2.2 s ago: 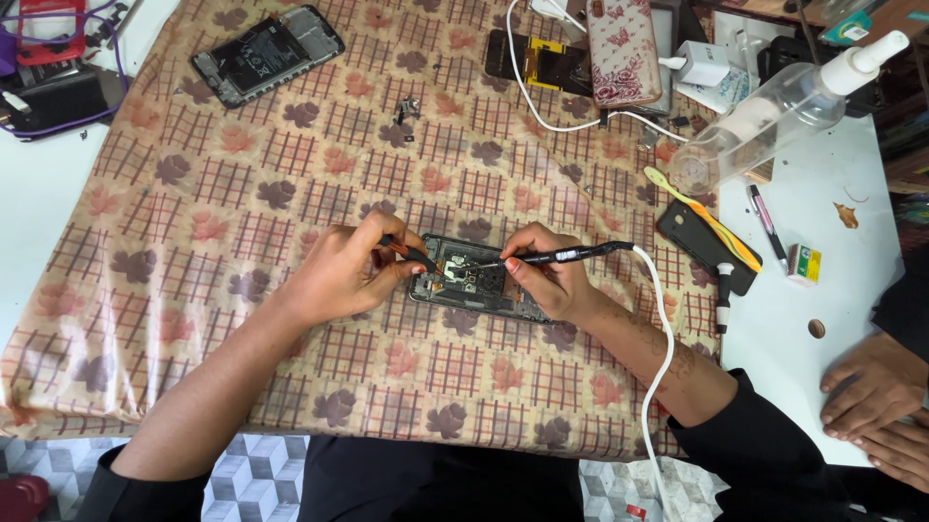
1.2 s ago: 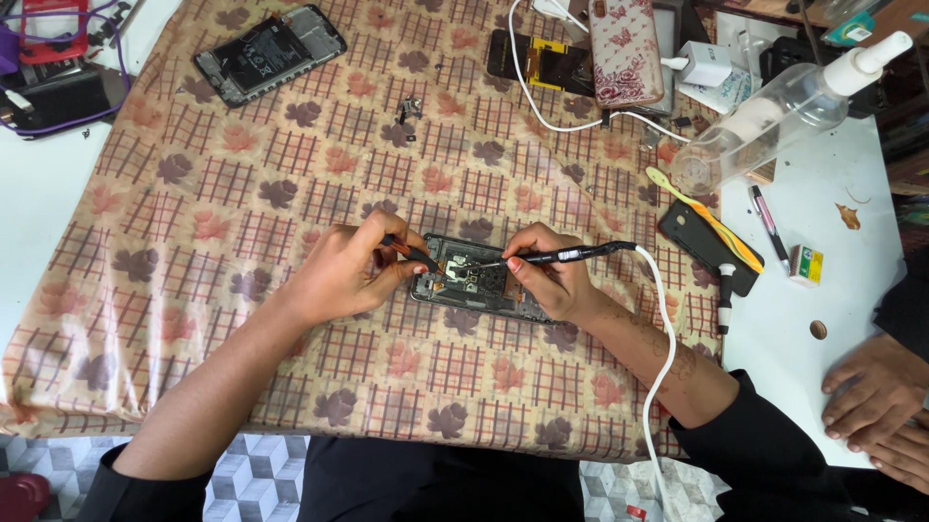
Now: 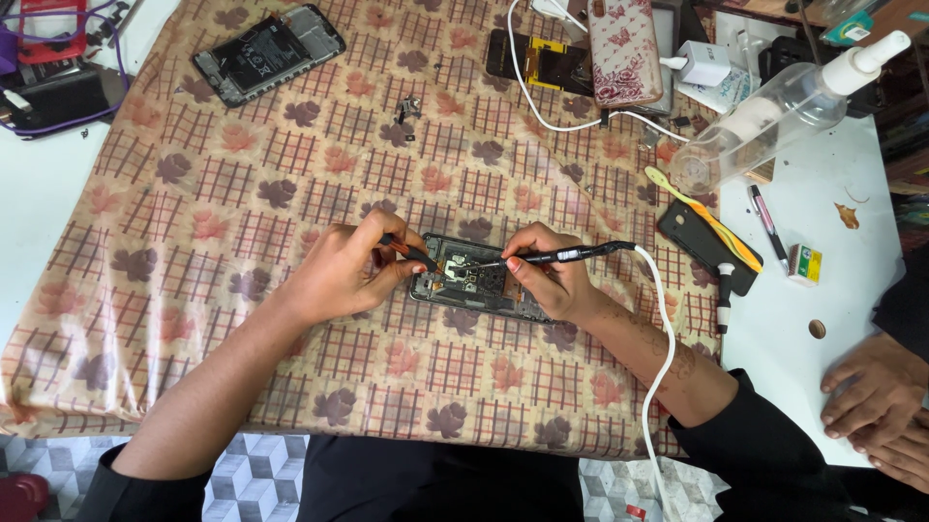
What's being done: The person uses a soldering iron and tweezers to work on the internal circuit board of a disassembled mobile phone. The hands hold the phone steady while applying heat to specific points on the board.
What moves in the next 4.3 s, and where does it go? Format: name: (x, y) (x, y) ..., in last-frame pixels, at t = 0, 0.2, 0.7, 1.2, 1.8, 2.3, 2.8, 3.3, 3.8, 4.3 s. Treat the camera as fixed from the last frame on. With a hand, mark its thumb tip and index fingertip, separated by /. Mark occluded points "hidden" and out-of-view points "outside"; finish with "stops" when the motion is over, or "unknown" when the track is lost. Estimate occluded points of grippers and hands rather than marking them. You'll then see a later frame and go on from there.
orange and black tweezers: (408, 251) (409, 251) (410, 255) (413, 261) (412, 265) (406, 260) (382, 229) (399, 253) stops
left hand: (413, 263)/(398, 235) (412, 263)/(397, 235) (414, 267)/(400, 237) (417, 275)/(402, 247) (419, 273)/(406, 249) (410, 265)/(398, 244) (391, 234)/(361, 212) (410, 262)/(388, 235) (411, 262)/(391, 233) (414, 267)/(395, 238)

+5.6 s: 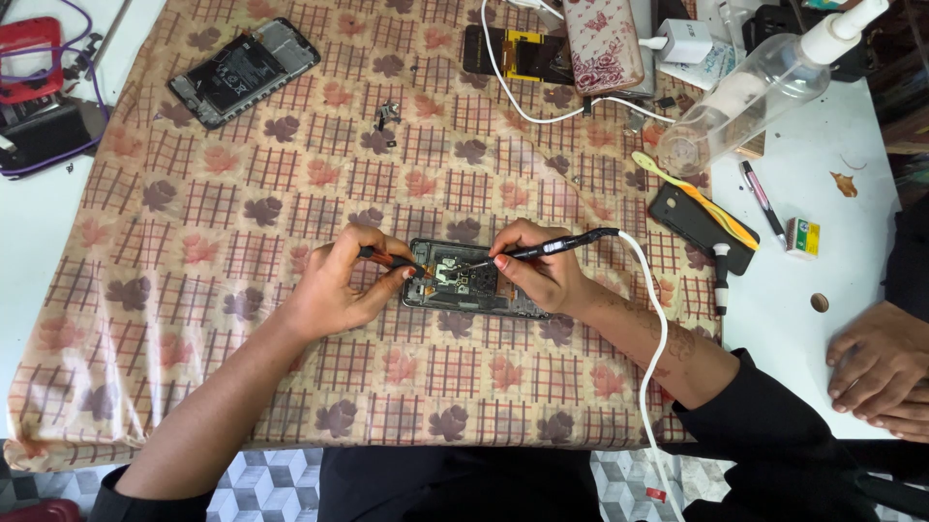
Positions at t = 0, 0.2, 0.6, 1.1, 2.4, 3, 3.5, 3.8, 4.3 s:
black soldering iron with white cord: (543, 249) (542, 250) (542, 250) (542, 250) (543, 247) (542, 246) (560, 210) (574, 217) (552, 243)
right hand: (500, 259)/(497, 256) (500, 258)/(497, 256) (501, 259)/(498, 256) (501, 260)/(498, 256) (502, 258)/(499, 256) (504, 258)/(501, 256) (515, 217)/(517, 213) (530, 231)/(531, 227) (511, 254)/(513, 249)

